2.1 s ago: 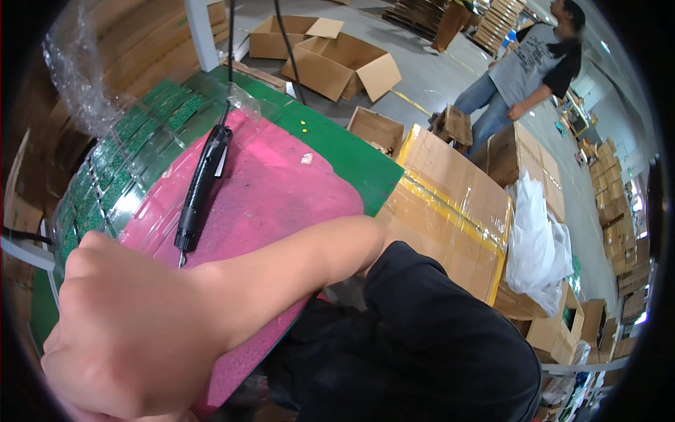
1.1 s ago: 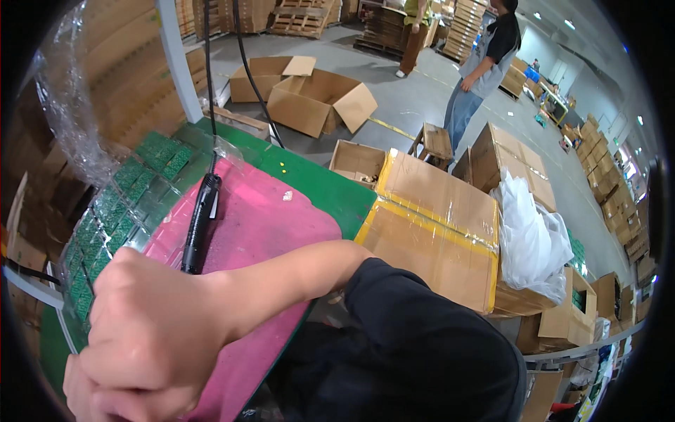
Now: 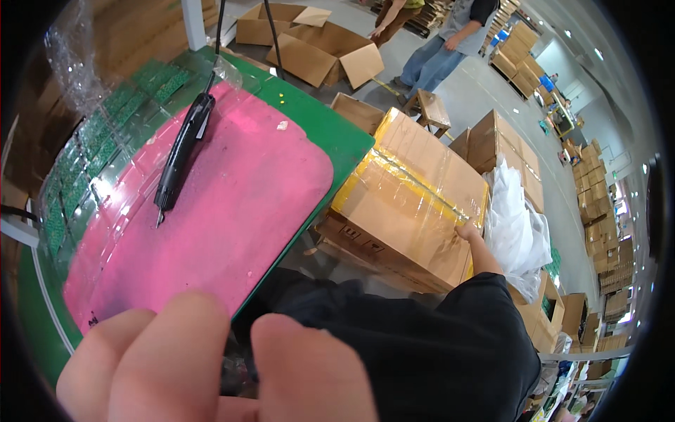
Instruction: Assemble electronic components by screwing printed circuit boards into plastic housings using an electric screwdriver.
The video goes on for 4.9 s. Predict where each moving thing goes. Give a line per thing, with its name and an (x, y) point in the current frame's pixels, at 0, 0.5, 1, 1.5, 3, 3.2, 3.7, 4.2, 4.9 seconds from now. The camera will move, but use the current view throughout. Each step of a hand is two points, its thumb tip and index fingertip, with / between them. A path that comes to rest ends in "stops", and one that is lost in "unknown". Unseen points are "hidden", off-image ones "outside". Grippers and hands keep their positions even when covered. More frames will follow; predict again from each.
left hand: (235, 355)/(252, 370) (262, 321)/(280, 314) (231, 310)/(231, 287) (197, 301)/(185, 301) (61, 277)/(25, 227) (44, 264)/(13, 225) (64, 257)/(35, 230) (126, 376)/(89, 353) outside
right hand: (459, 225)/(476, 214) (515, 180)/(519, 181) (391, 87)/(385, 70) (148, 141)/(147, 136) (157, 146)/(154, 146) (161, 156)/(158, 153) (164, 155)/(159, 153) (160, 157)/(157, 156) (151, 162)/(150, 161)

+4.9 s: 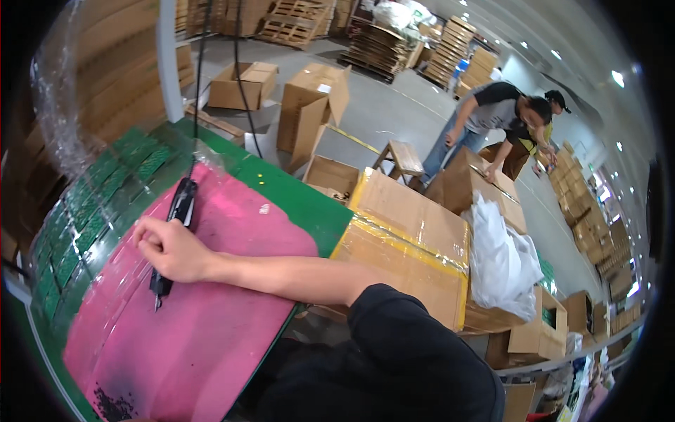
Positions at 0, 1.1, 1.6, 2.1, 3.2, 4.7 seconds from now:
right hand: (145, 245)/(143, 244) (145, 252)/(142, 251) (143, 256)/(140, 254) (155, 243)/(153, 245) (154, 253)/(153, 253) (127, 267)/(127, 264)

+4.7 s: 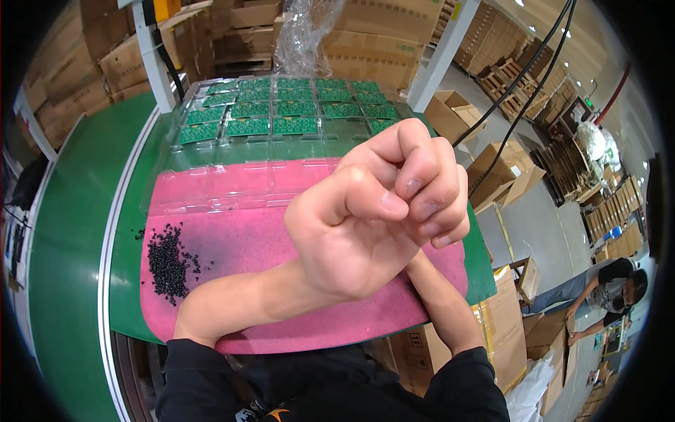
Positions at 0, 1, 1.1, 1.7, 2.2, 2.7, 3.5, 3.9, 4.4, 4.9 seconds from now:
left hand: (390, 203)/(388, 190) (433, 217)/(436, 174) (438, 216)/(437, 173) (437, 237)/(436, 180) (443, 239)/(431, 175) (432, 240)/(425, 190) (431, 227)/(407, 189) (428, 230)/(403, 191) (435, 232)/(406, 197) (425, 235)/(406, 199)
right hand: (350, 186)/(346, 183) (362, 188)/(356, 184) (363, 187)/(356, 182) (360, 181)/(352, 176) (354, 177)/(345, 172) (350, 176)/(339, 170) (363, 193)/(361, 190) stops

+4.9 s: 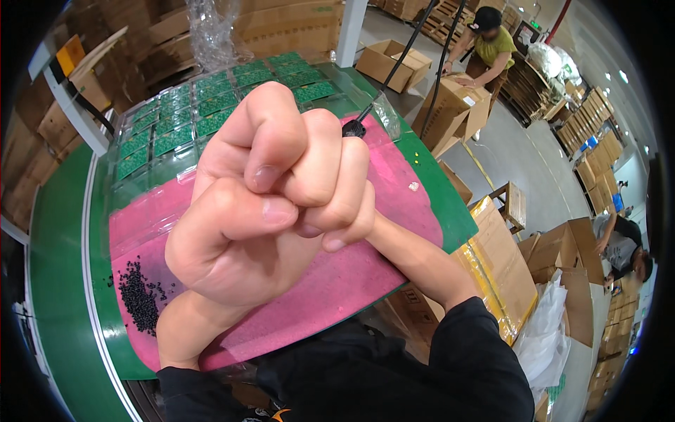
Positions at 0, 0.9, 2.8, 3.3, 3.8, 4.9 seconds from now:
left hand: (289, 213)/(247, 175) (304, 230)/(262, 181) unknown

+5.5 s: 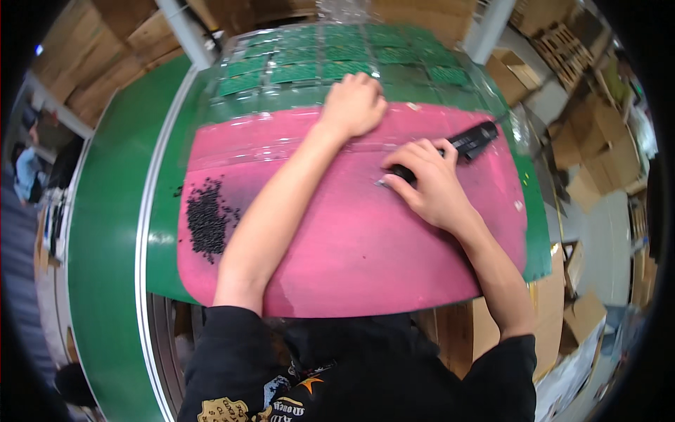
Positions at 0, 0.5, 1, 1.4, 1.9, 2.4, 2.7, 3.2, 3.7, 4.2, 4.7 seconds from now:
right hand: (390, 179)/(392, 168) (404, 186)/(396, 165) (404, 186)/(397, 178) (403, 186)/(395, 177) (400, 187)/(393, 176) (393, 176)/(399, 172) (398, 183)/(396, 177) (396, 170)/(396, 170) stops

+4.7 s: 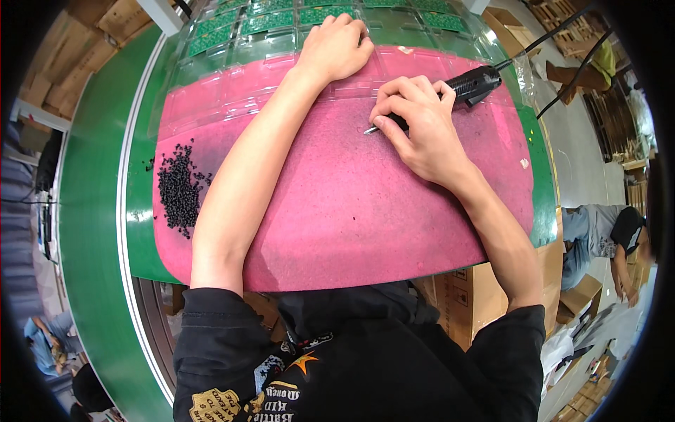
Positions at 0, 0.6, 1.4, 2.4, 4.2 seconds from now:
right hand: (381, 121)/(382, 120) (378, 126)/(380, 124) (376, 122)/(377, 119) (381, 136)/(372, 120) (396, 123)/(385, 119)

